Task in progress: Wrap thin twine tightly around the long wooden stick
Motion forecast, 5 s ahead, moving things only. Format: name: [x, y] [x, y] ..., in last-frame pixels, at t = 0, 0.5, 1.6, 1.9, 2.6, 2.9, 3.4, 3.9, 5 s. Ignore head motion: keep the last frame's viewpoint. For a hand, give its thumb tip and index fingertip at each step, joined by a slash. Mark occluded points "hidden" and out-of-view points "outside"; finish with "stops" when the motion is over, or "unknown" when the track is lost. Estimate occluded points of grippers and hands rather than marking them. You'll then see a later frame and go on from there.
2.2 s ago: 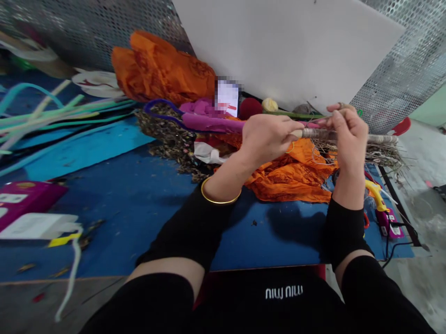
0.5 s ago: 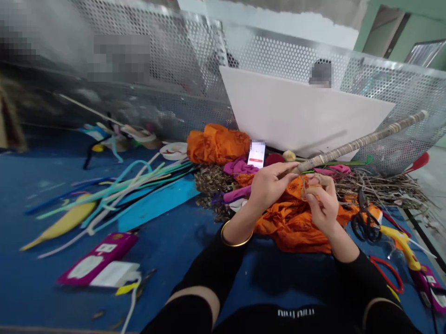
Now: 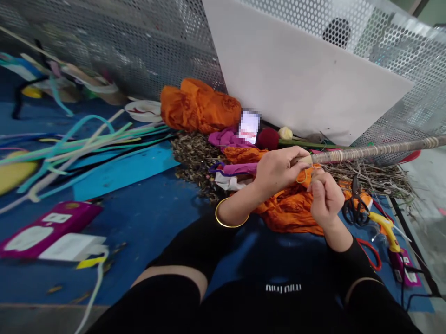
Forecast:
long wooden stick with purple-wrapped end: [305, 161] [304, 163] [310, 176] [309, 175] [266, 143] [266, 144] [268, 143] [297, 156] [302, 158]
thin twine: [314, 171] [312, 170] [323, 168] [319, 169] [307, 157] [306, 159] [304, 164] [302, 170] [302, 171]
left hand: [306, 163]/[308, 160] [303, 166]/[306, 165] [305, 175]/[311, 169] [311, 176]/[312, 173] [267, 143]/[273, 140] [263, 143]/[270, 141] [274, 146]/[274, 143] [299, 157]/[303, 153] [304, 161]/[309, 157]
right hand: [314, 183]/[309, 195] [312, 184]/[306, 192] [324, 160]/[319, 170] [321, 162]/[316, 170] [354, 181]/[352, 176] [394, 168]/[385, 175] unknown

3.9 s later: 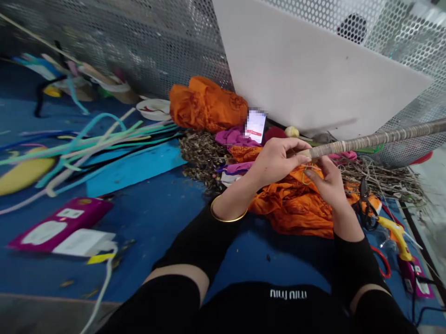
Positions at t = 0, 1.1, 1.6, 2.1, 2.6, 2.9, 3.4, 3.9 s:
long wooden stick with purple-wrapped end: [305, 156] [310, 158] [310, 161] [309, 168] [317, 172] [319, 173] [301, 156] [280, 149]
thin twine: [309, 171] [311, 173] [314, 175] [320, 175] [325, 169] [328, 171] [313, 167] [311, 165]
left hand: [307, 158]/[312, 153] [311, 162]/[317, 157] [309, 163]/[314, 160] [310, 171]/[311, 163] [312, 172]/[317, 167] [316, 172]/[320, 167] [297, 157]/[305, 152] [277, 152]/[286, 149]
right hand: [303, 169]/[304, 165] [319, 173]/[316, 194] [326, 171]/[317, 177] [331, 168]/[318, 170] [333, 159]/[323, 168] [334, 158]/[327, 171] [372, 158]/[360, 173] [422, 157]/[415, 168]

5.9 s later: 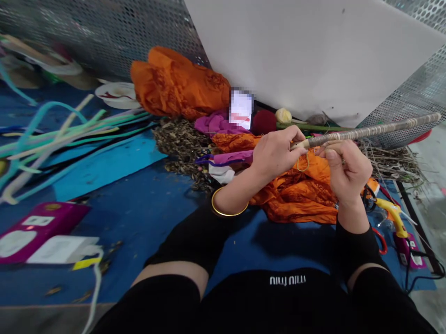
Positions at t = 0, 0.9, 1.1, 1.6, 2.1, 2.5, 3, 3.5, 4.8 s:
long wooden stick with purple-wrapped end: [302, 146] [309, 156] [311, 157] [301, 149] [265, 138] [260, 138] [295, 138] [301, 139] [321, 144]
thin twine: [308, 158] [321, 154] [322, 155] [313, 158] [304, 155] [303, 155] [305, 155] [301, 155] [306, 161]
left hand: [302, 150]/[301, 145] [302, 160]/[304, 155] [305, 158]/[310, 150] [298, 150]/[304, 147] [265, 141]/[273, 138] [262, 143]/[269, 138] [298, 146]/[304, 134] [304, 142]/[308, 137] [313, 131]/[313, 119]
right hand: [328, 151]/[319, 160] [327, 140]/[317, 149] [325, 138]/[317, 149] [357, 133]/[349, 147] [376, 147]/[381, 149] [371, 137]/[372, 144] [315, 144]/[317, 126] [329, 161]/[314, 170] [345, 132]/[337, 135]

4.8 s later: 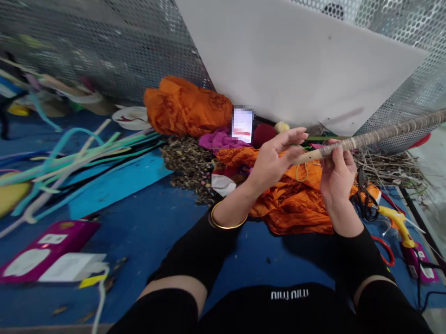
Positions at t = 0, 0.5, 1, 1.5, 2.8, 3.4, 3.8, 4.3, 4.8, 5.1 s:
long wooden stick with purple-wrapped end: [317, 154] [326, 151] [347, 146] [372, 143] [359, 146] [323, 154] [317, 157] [306, 156] stops
thin twine: [304, 171] [301, 170] [304, 170] [306, 166] [303, 173] [333, 160] [326, 163] [310, 167] [310, 169] [306, 169]
left hand: [306, 144]/[308, 132] [271, 114]/[289, 132] [314, 160]/[300, 147] [279, 120]/[284, 129] [313, 164]/[299, 147] [321, 167]/[313, 154] [315, 164]/[315, 156] [320, 156]/[317, 155] [310, 156]/[309, 148] [303, 159]/[306, 154]
right hand: [338, 142]/[332, 145] [353, 136]/[344, 139] [380, 135]/[367, 136] [409, 138]/[399, 137] [392, 133]/[377, 136] [351, 140]/[341, 141] [341, 143]/[332, 143] [355, 143]/[337, 159] [332, 156]/[318, 166] [327, 158]/[321, 170]

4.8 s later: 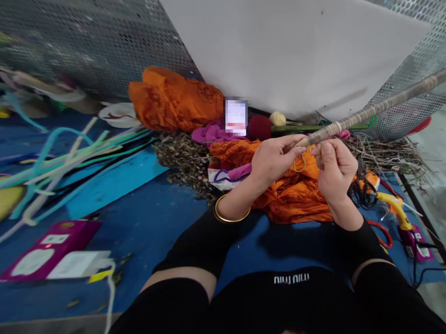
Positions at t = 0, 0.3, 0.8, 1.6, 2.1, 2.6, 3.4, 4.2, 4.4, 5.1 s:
long wooden stick with purple-wrapped end: [303, 144] [300, 146] [304, 152] [308, 156] [307, 158] [308, 159] [255, 141] [287, 129] [296, 136] [303, 143]
thin twine: [305, 158] [301, 157] [315, 149] [319, 150] [319, 148] [316, 152] [299, 153] [298, 149] [293, 155] [302, 154]
left hand: [306, 145]/[305, 137] [299, 149]/[303, 143] [302, 156]/[304, 149] [303, 161]/[306, 156] [304, 161]/[302, 159] [302, 158]/[305, 158] [255, 145]/[258, 139] [294, 133]/[295, 128] [300, 137]/[301, 134] [305, 146]/[305, 142]
right hand: [327, 142]/[314, 154] [322, 145]/[317, 158] [344, 135]/[327, 149] [345, 127]/[335, 144] [334, 139]/[316, 146] [321, 134]/[312, 142] [399, 124]/[393, 132] [312, 144]/[309, 156] [330, 155]/[316, 165] [309, 159]/[302, 171]

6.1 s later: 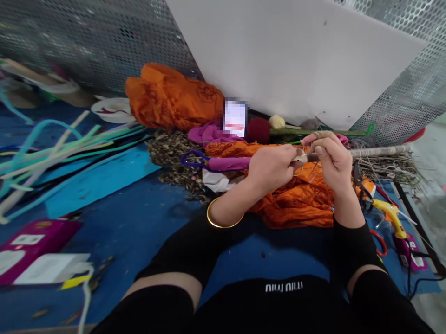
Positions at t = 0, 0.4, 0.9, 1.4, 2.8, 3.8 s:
long wooden stick with purple-wrapped end: [301, 160] [305, 161] [276, 138] [248, 138] [298, 146] [298, 153]
thin twine: [311, 162] [316, 165] [304, 155] [297, 156] [295, 161] [297, 165]
left hand: [297, 160]/[296, 157] [303, 159]/[301, 153] [277, 140]/[283, 135] [255, 142]/[259, 137] [300, 150]/[305, 147] [299, 156]/[302, 159]
right hand: [316, 145]/[306, 155] [317, 140]/[308, 151] [359, 131]/[347, 146] [402, 132]/[396, 145] [318, 150]/[312, 168] [319, 148]/[310, 161]

